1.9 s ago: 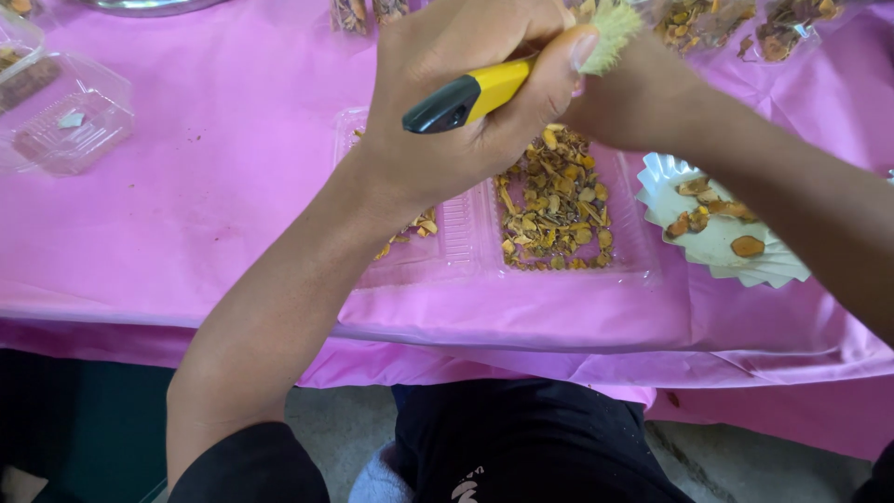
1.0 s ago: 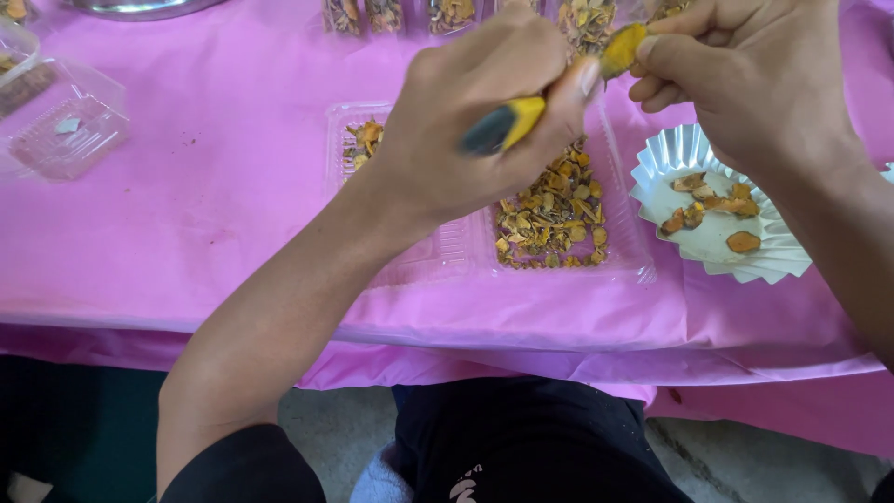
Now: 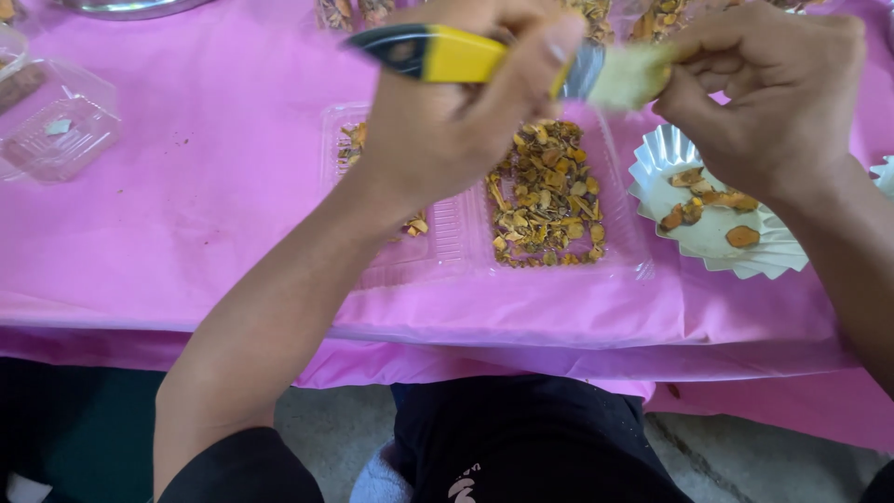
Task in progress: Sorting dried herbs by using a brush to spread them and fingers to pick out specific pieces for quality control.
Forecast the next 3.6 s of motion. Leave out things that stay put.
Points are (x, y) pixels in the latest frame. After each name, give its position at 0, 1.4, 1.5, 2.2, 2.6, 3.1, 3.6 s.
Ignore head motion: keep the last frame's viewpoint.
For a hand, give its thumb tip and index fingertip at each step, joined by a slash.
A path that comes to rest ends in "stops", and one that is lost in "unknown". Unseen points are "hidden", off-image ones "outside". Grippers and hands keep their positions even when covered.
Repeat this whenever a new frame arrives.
yellow and black brush: (496, 61) (519, 87) (521, 89) (525, 95) (523, 117) (486, 99) (524, 133)
bright yellow dried herb slice: (661, 70) hidden hidden (694, 208) stops
left hand: (555, 40)/(547, 67) (572, 56)/(533, 90) (571, 59)/(534, 91) (572, 66)/(534, 98) (578, 82)/(543, 112) (563, 66)/(526, 110) (587, 104)/(530, 132)
right hand: (657, 61)/(661, 51) (559, 196)/(511, 183) (564, 181)/(516, 170) (571, 179)/(563, 184) (621, 124)/(626, 121) (635, 130)/(639, 109) (634, 140)/(634, 124)

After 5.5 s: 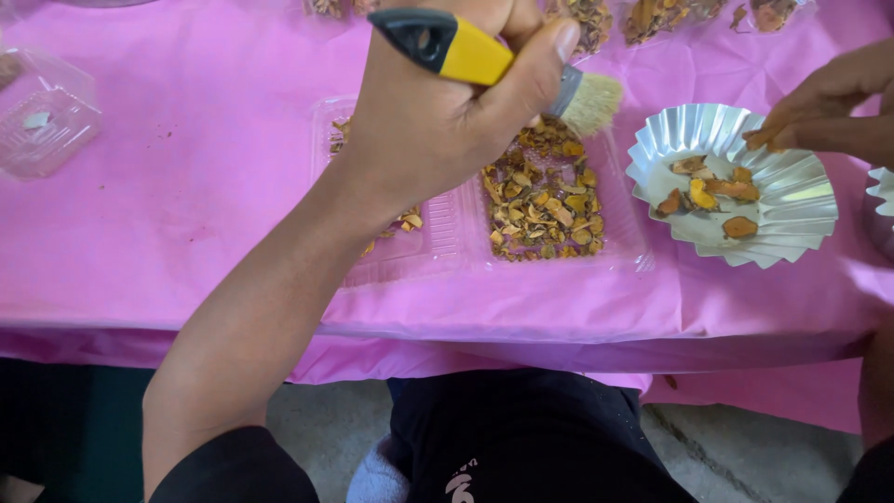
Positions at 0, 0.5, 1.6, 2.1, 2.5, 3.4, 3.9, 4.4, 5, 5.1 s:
yellow and black brush: (497, 64) (489, 43) (542, 129) (566, 131) (479, 50) (482, 41) (488, 40) (494, 39) (532, 139) (554, 150)
thin yellow dried herb pieces: hidden hidden (633, 72) (632, 88) (632, 104) hidden hidden hidden hidden hidden
small yellow dried herb piece: hidden hidden hidden hidden hidden hidden hidden (536, 115) (644, 60) (650, 64)
left hand: (570, 28)/(535, 96) outside/(480, 68) (588, 86)/(550, 114) (623, 100)/(565, 112) (555, 2)/(481, 97) outside/(480, 66) unknown
right hand: (801, 141)/(758, 139) (584, 112)/(552, 117) (645, 75)/(658, 100) (665, 66)/(653, 87) (652, 99)/(653, 103) (589, 119)/(592, 128) (521, 127)/(519, 116) (554, 117)/(573, 121) (633, 75)/(634, 71) (638, 66)/(641, 69)

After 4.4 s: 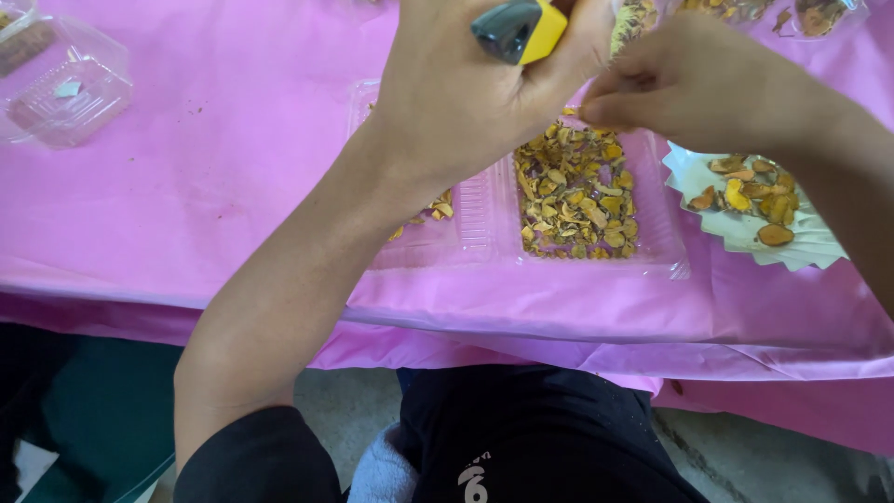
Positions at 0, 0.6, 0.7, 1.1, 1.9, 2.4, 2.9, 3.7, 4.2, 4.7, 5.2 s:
yellow and black brush: (553, 29) (586, 133) (607, 146) (594, 126) (591, 108) (593, 114) (581, 140) (610, 139) (594, 119) (584, 104) (584, 106)
small yellow dried herb piece: (571, 112) (691, 60) (696, 65) (713, 83) hidden hidden hidden hidden hidden hidden hidden
pinch of pale dried herb pieces: hidden hidden hidden hidden hidden hidden hidden (710, 62) (801, 142) hidden hidden
left hand: outside/(522, 56) (657, 74)/(601, 105) (670, 98)/(611, 123) (675, 94)/(603, 122) (647, 76)/(588, 101) (649, 79)/(592, 106) (652, 89)/(589, 124) (674, 94)/(607, 124) (657, 76)/(587, 114) (639, 61)/(575, 99) (643, 65)/(567, 103)
right hand: (590, 115)/(609, 120) (679, 75)/(680, 71) (685, 67)/(688, 70) (722, 84)/(723, 73) (628, 201)/(619, 204) (624, 209)/(623, 214) (649, 125)/(651, 130) (724, 56)/(695, 60) (812, 133)/(809, 112) (601, 209)/(601, 206) (620, 191)/(605, 173)

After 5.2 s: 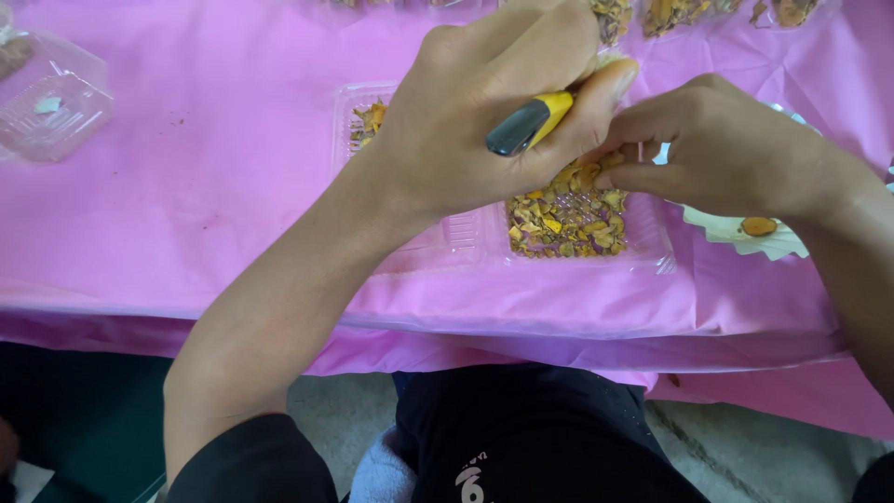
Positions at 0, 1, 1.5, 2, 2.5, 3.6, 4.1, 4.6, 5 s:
yellow and black brush: (559, 103) (565, 115) (549, 114) (529, 103) (533, 96) (539, 105) (548, 109) (546, 113) (536, 114)
pinch of yellow-brown dried herb pieces: hidden hidden (634, 120) (649, 66) hidden hidden hidden hidden hidden
pinch of dried herb pieces with stem: hidden hidden hidden hidden hidden hidden hidden (610, 153) (648, 85)
left hand: (614, 61)/(542, 101) (617, 73)/(566, 106) (621, 67)/(578, 107) (594, 52)/(535, 107) (597, 52)/(534, 100) (594, 64)/(546, 103) (603, 76)/(536, 108) (606, 69)/(535, 107) (607, 62)/(567, 95)
right hand: (604, 185)/(589, 169) (606, 190)/(609, 195) (634, 85)/(613, 102) (667, 64)/(650, 81) (744, 118)/(736, 107) (582, 182)/(539, 175) (571, 187)/(582, 191) (619, 155)/(603, 148) (659, 70)/(648, 41)

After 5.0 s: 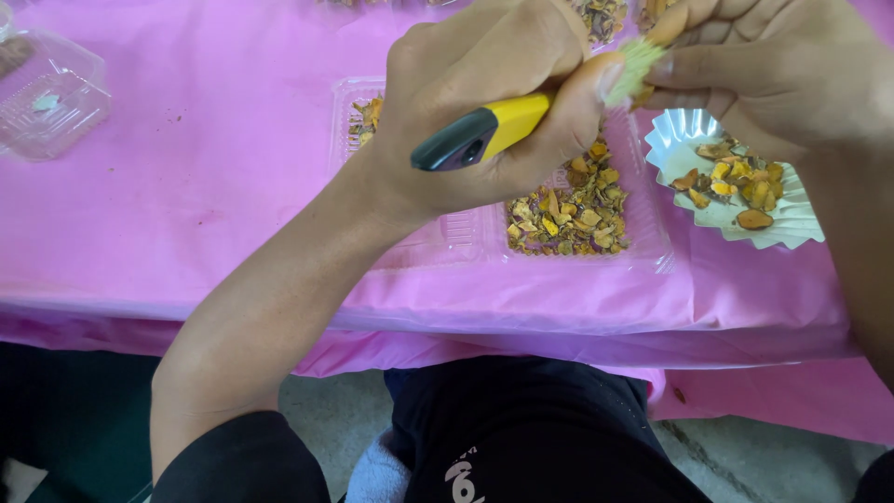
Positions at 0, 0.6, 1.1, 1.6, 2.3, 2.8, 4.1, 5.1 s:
yellow and black brush: (534, 109) (516, 85) (537, 85) (542, 84) (529, 95) (565, 109) (560, 103) (541, 107)
pinch of dried herb pieces with stem: (645, 84) (675, 53) (689, 55) (773, 148) hidden hidden hidden hidden
left hand: (605, 55)/(564, 90) (583, 44)/(518, 103) (595, 44)/(547, 84) (618, 53)/(569, 101) (589, 47)/(537, 102) (617, 96)/(540, 122) (624, 90)/(544, 107) (604, 53)/(516, 105)
right hand: (656, 69)/(646, 39) (696, 54)/(689, 26) (707, 65)/(700, 29) (769, 132)/(755, 111) (589, 203)/(581, 179) (605, 221)/(588, 189) (595, 203)/(606, 211) (617, 149)/(615, 147)

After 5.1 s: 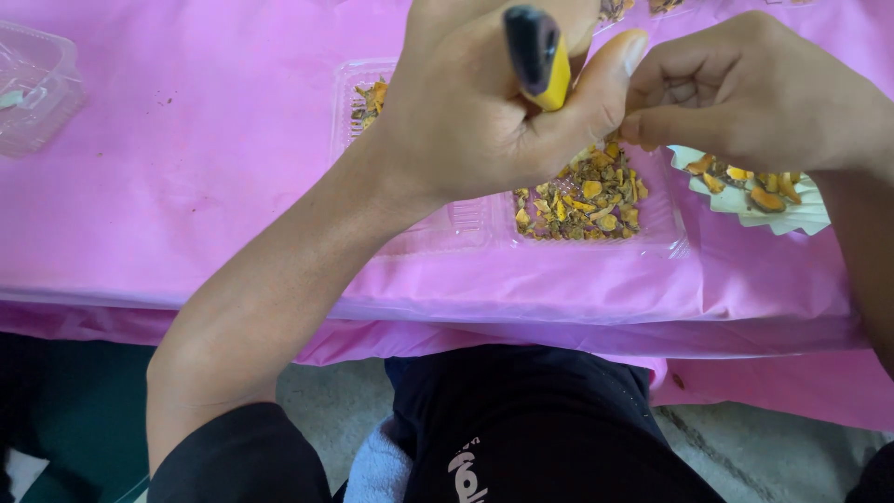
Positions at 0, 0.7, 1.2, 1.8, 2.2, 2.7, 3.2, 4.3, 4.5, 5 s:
yellow and black brush: (553, 87) (544, 77) (535, 71) (552, 68) (535, 42) (550, 42) (553, 86) (570, 71) (569, 71) (560, 71)
small dried herb fragment: hidden hidden hidden hidden hidden (626, 100) (657, 70) hidden hidden hidden
left hand: (624, 28)/(526, 85) (625, 12)/(541, 84) (603, 11)/(514, 75) (590, 32)/(563, 41) (580, 3)/(543, 18) (606, 4)/(540, 44) (637, 29)/(571, 79) (632, 44)/(566, 65) (632, 50)/(563, 64) (622, 35)/(553, 73)
right hand: (626, 135)/(624, 133) (652, 66)/(646, 51) (720, 80)/(730, 82) (598, 110)/(600, 107) (561, 129)/(535, 131) (644, 101)/(627, 95) (669, 77)/(669, 59) (602, 193)/(586, 176) (601, 174)/(589, 172) (618, 129)/(609, 110)

